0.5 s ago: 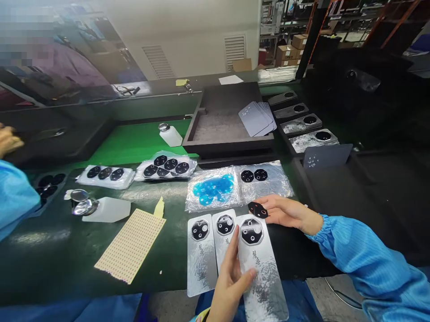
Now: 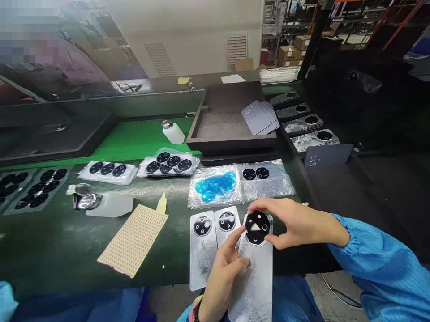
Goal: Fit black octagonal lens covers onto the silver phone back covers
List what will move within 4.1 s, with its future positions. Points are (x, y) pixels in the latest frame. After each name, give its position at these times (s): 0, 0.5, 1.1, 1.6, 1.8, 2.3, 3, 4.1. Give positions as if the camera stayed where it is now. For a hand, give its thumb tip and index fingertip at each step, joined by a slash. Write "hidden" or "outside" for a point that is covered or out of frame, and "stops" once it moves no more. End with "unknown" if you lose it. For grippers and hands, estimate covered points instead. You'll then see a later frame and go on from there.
black octagonal lens cover: (257, 226) (260, 243) (253, 235) (251, 228) (252, 232) (252, 233) (254, 223) (253, 238)
left hand: (246, 256)/(245, 224) (257, 252)/(255, 255) (251, 248)/(249, 257) (252, 252)/(242, 244) (254, 258)/(236, 220) (257, 264)/(237, 222) (254, 263)/(234, 223) (255, 258)/(235, 222)
right hand: (265, 237)/(246, 215) (270, 247)/(246, 244) (257, 229)/(260, 231) (256, 211)/(258, 216) (253, 213)/(255, 218) (250, 218)/(255, 218) (250, 211)/(257, 213) (252, 223)/(254, 231)

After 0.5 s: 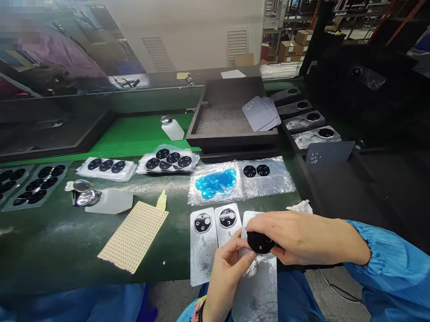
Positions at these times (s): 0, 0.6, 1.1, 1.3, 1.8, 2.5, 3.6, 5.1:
black octagonal lens cover: (261, 240) (254, 231) (253, 225) (253, 229) (254, 230) (256, 220) (255, 235) (252, 239)
left hand: (258, 248)/(256, 252) (252, 245)/(250, 254) (253, 249)/(243, 240) (255, 255)/(237, 217) (258, 260)/(238, 219) (256, 260)/(235, 220) (256, 255)/(236, 219) (250, 249)/(233, 219)
right hand: (271, 243)/(247, 241) (258, 226)/(261, 228) (257, 207)/(259, 213) (255, 210)/(256, 215) (251, 214)/(256, 215) (252, 208)/(258, 210) (254, 220)/(255, 228) (258, 223)/(254, 232)

